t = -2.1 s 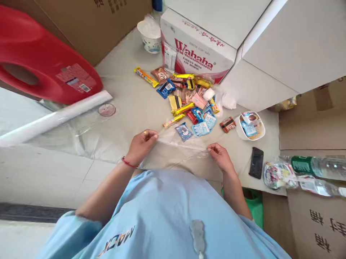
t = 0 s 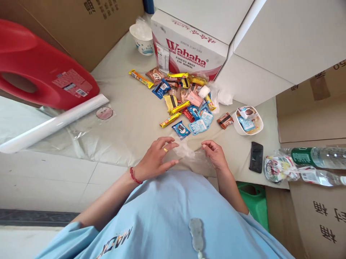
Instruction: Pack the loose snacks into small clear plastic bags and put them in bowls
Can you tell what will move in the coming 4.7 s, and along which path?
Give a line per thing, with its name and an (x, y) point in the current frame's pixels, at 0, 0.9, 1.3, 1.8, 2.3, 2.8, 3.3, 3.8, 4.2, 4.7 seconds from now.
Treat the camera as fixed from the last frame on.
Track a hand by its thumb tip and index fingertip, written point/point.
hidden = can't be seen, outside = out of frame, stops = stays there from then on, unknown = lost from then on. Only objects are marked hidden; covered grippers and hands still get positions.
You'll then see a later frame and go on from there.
clear plastic sheet: (189, 153) (201, 145) (201, 143) (198, 145) (194, 140) (189, 151) (174, 152) (188, 157) (197, 154) (183, 159)
left hand: (178, 161)/(180, 148) (188, 141)/(186, 144) (199, 143)/(196, 142) (196, 140)/(195, 143) (189, 137)/(187, 139) (189, 142)/(185, 143) (157, 144)/(152, 143) (175, 144)/(178, 139) (176, 153)/(178, 139) (176, 154)/(178, 140)
right hand: (203, 145)/(203, 145) (195, 152)/(195, 143) (196, 152)/(195, 140) (193, 151)/(199, 133) (192, 149)/(195, 149) (198, 143)/(199, 145) (209, 147)/(211, 150) (211, 150)/(211, 152) (217, 131)/(217, 134) (194, 109)/(197, 103)

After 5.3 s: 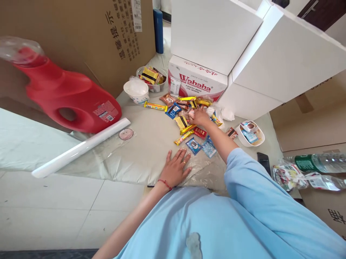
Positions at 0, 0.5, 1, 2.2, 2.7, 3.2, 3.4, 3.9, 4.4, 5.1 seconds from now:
clear plastic sheet: (205, 171) (205, 171) (205, 171) (205, 171) (200, 168) (197, 161) (199, 162) (201, 162) (192, 162) (201, 161)
pink snack packet: (192, 114) (212, 121) (204, 167) (198, 164) (201, 163) (201, 163) (201, 163) (203, 162) (198, 162) (202, 161)
left hand: (191, 168)/(191, 155) (191, 169)/(191, 155) (190, 169)/(191, 154) (186, 167)/(185, 151) (175, 185)/(181, 180) (171, 150)/(169, 146) (161, 161)/(163, 155) (198, 170)/(202, 163) (169, 157)/(171, 152) (208, 175)/(209, 163)
right hand: (189, 121)/(194, 112) (215, 122)/(215, 119) (214, 152)/(213, 148) (203, 170)/(198, 158) (216, 189)/(212, 182) (220, 159)/(217, 159) (221, 147)/(219, 144) (203, 148)/(200, 148) (202, 171)/(193, 167) (216, 167)/(207, 164)

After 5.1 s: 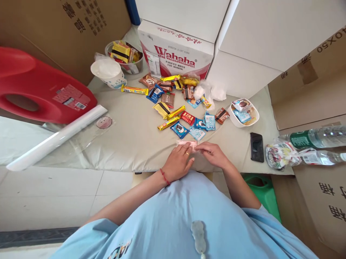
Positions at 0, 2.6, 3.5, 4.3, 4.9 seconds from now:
clear plastic sheet: (188, 145) (249, 112) (271, 109) stops
pink snack packet: (188, 145) (249, 112) (271, 109) stops
white square bowl of snacks: (244, 113) (239, 111) (258, 110) stops
clear round bowl of snacks: (124, 56) (124, 56) (124, 56) (124, 56) (126, 67)
left hand: (194, 158)/(195, 147) (161, 156)/(164, 153) (113, 145)/(115, 141) (121, 81)/(117, 75) (141, 78)/(140, 76)
right hand: (201, 150)/(192, 148) (250, 113)/(254, 108) (263, 122)/(260, 120) (227, 151)/(225, 148) (227, 150)/(225, 148)

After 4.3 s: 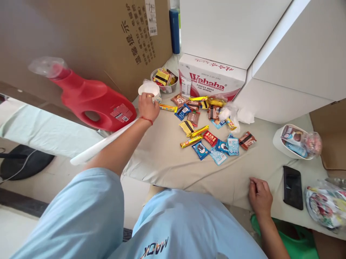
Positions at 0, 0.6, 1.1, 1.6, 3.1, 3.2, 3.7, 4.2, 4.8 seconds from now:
white paper cup: (149, 91) (147, 98) stops
clear round bowl of snacks: (164, 80) (163, 88) (188, 103) stops
clear plastic sheet: hidden hidden hidden hidden (233, 155) (225, 157) (214, 162) (220, 157) (214, 175)
long yellow-orange snack bar: (168, 108) (168, 108) (168, 108) (169, 110) (191, 126) stops
red snack packet: (210, 139) (210, 139) (210, 139) (219, 127) stops
blue cookie packet: (201, 150) (201, 150) (201, 150) (213, 133) (216, 135) stops
left hand: (158, 100)/(155, 96) (173, 98)/(172, 96) (191, 119)/(192, 115) (174, 110)/(172, 106) (208, 163)/(207, 168) (221, 164)/(217, 165) (214, 165)/(209, 170) (201, 156)/(197, 158) (203, 156)/(199, 160)
right hand: (251, 182)/(248, 178) (251, 182)/(248, 178) (231, 176)/(228, 169) (210, 142)/(207, 138) (233, 161)/(234, 163) (225, 166)/(226, 168) (213, 169)/(214, 162) (235, 159)/(234, 161) (232, 161)/(232, 163)

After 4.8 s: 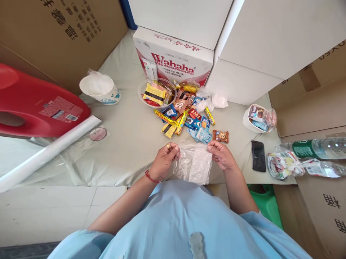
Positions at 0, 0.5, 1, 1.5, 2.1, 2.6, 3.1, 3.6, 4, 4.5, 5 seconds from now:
clear plastic sheet: (192, 163) (182, 160) (183, 156) (179, 154) (174, 151) (177, 154) (180, 156) (183, 164) (177, 161) (177, 161) (177, 168)
left hand: (179, 146)/(177, 151) (176, 148)/(173, 151) (161, 145)/(158, 147) (163, 144)/(159, 146) (157, 156)/(152, 156) (178, 156)/(173, 156) (178, 152)/(173, 156) (181, 162)/(178, 164) (180, 169)/(178, 170) (163, 154)/(159, 157) (166, 161)/(164, 165)
right hand: (207, 146)/(209, 148) (189, 150)/(189, 151) (213, 149)/(214, 150) (172, 175)/(170, 166) (180, 160)/(177, 161) (184, 162)/(180, 163) (182, 163)/(181, 166) (189, 156)/(187, 158) (180, 160)/(182, 162) (181, 174)/(181, 175) (186, 158)/(189, 162)

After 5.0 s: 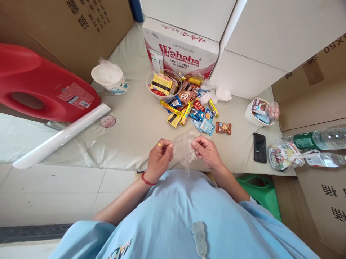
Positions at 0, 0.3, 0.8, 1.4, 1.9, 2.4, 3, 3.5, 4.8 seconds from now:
clear plastic sheet: (184, 150) (183, 150) (188, 151) (187, 152) (195, 156) (197, 153) stops
light blue snack packet: (207, 127) (207, 127) (207, 127) (207, 127) (207, 127) (206, 126) (207, 115) (220, 111) (221, 132)
left hand: (173, 144)/(171, 148) (152, 167)/(151, 165) (181, 137)/(179, 139) (153, 137)/(150, 136) (177, 160)/(184, 155) (173, 151)/(176, 146) (178, 149)/(180, 139) (177, 150)/(180, 141) (176, 151)/(181, 143)
right hand: (192, 142)/(194, 147) (207, 156)/(206, 156) (189, 146)/(190, 145) (211, 150)/(210, 153) (184, 133)/(181, 131) (207, 126)/(209, 120) (206, 114)/(212, 115) (216, 115)/(220, 110) (224, 135)/(224, 130)

